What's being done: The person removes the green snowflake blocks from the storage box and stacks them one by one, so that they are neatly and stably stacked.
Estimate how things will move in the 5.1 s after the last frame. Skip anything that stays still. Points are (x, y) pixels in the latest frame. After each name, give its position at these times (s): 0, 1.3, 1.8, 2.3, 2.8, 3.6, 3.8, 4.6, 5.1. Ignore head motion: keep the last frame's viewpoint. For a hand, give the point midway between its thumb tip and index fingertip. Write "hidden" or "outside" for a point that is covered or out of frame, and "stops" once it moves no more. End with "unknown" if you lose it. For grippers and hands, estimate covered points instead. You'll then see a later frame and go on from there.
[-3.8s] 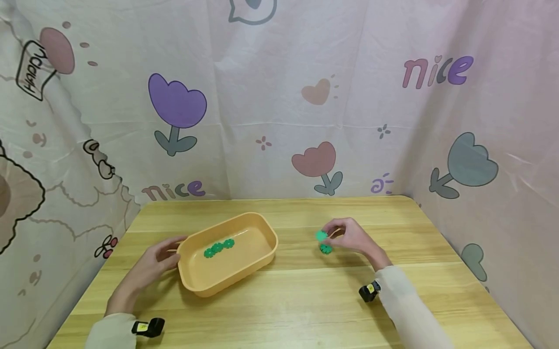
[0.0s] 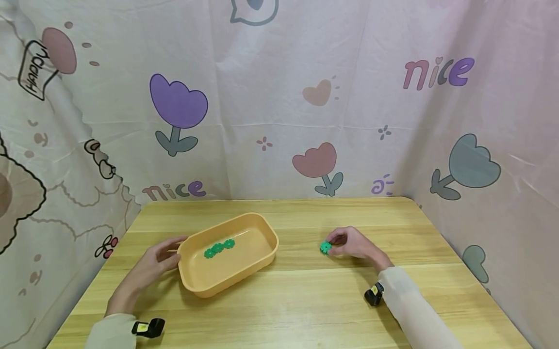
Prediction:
right hand: (323, 250) (324, 250) (324, 250) (318, 240) (268, 231) (222, 245) (223, 247) stops

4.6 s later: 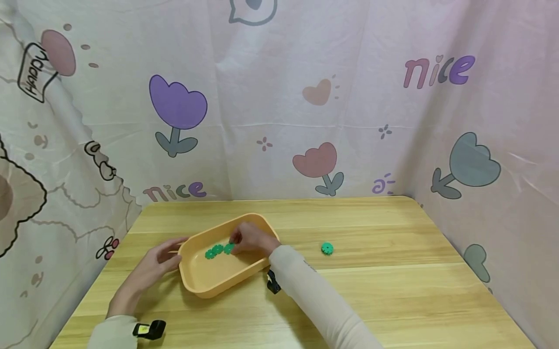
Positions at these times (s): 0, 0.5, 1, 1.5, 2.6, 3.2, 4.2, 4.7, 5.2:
green snowflake block: (229, 248) (227, 250) (227, 253) (229, 254) (228, 251) (230, 245) (264, 237) (283, 234) (300, 233)
right hand: (224, 251) (224, 252) (223, 254) (221, 257) (221, 256) (225, 250) (257, 242) (278, 238) (296, 237)

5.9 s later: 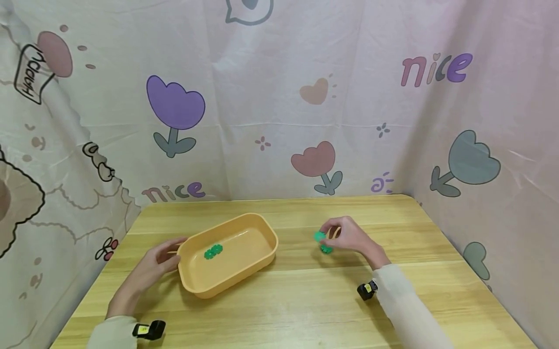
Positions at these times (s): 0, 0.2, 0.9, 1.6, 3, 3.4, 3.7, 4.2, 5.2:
right hand: (316, 241) (319, 242) (323, 246) (322, 248) (322, 249) (322, 249) (322, 248) (313, 238) (256, 236)

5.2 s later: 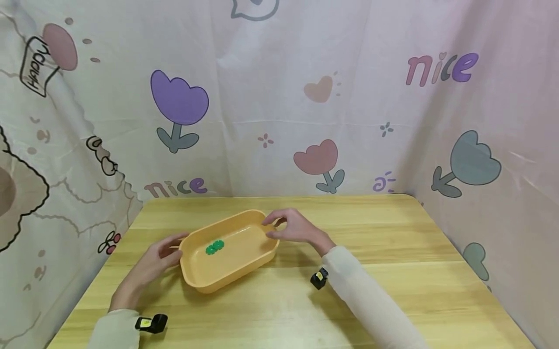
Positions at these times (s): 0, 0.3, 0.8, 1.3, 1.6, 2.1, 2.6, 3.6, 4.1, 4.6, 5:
green snowflake block: (218, 245) (218, 245) (218, 245) (219, 244) (221, 246) (224, 248) (225, 248) (257, 232) (277, 230) (296, 230) (311, 232)
right hand: (258, 233) (245, 234) (223, 242) (212, 248) (212, 249) (215, 252) (216, 252) (249, 236) (270, 234) (289, 234) (304, 236)

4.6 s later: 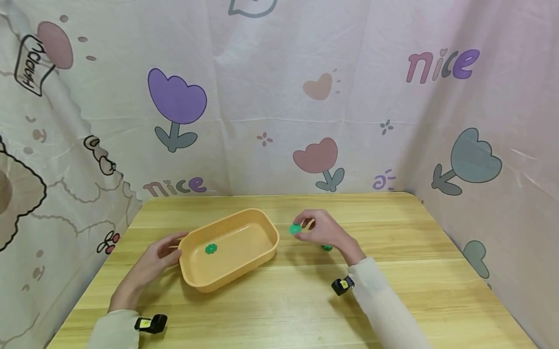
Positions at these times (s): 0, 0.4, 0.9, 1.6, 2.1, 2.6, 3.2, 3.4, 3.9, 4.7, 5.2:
green snowflake block: (295, 229) (311, 231) (324, 236) (328, 240) (328, 240) (327, 240) (327, 241) stops
right hand: (289, 233) (304, 235) (318, 240) (323, 243) (323, 244) (321, 245) (322, 245) (322, 245) (322, 245) (306, 233) (273, 233)

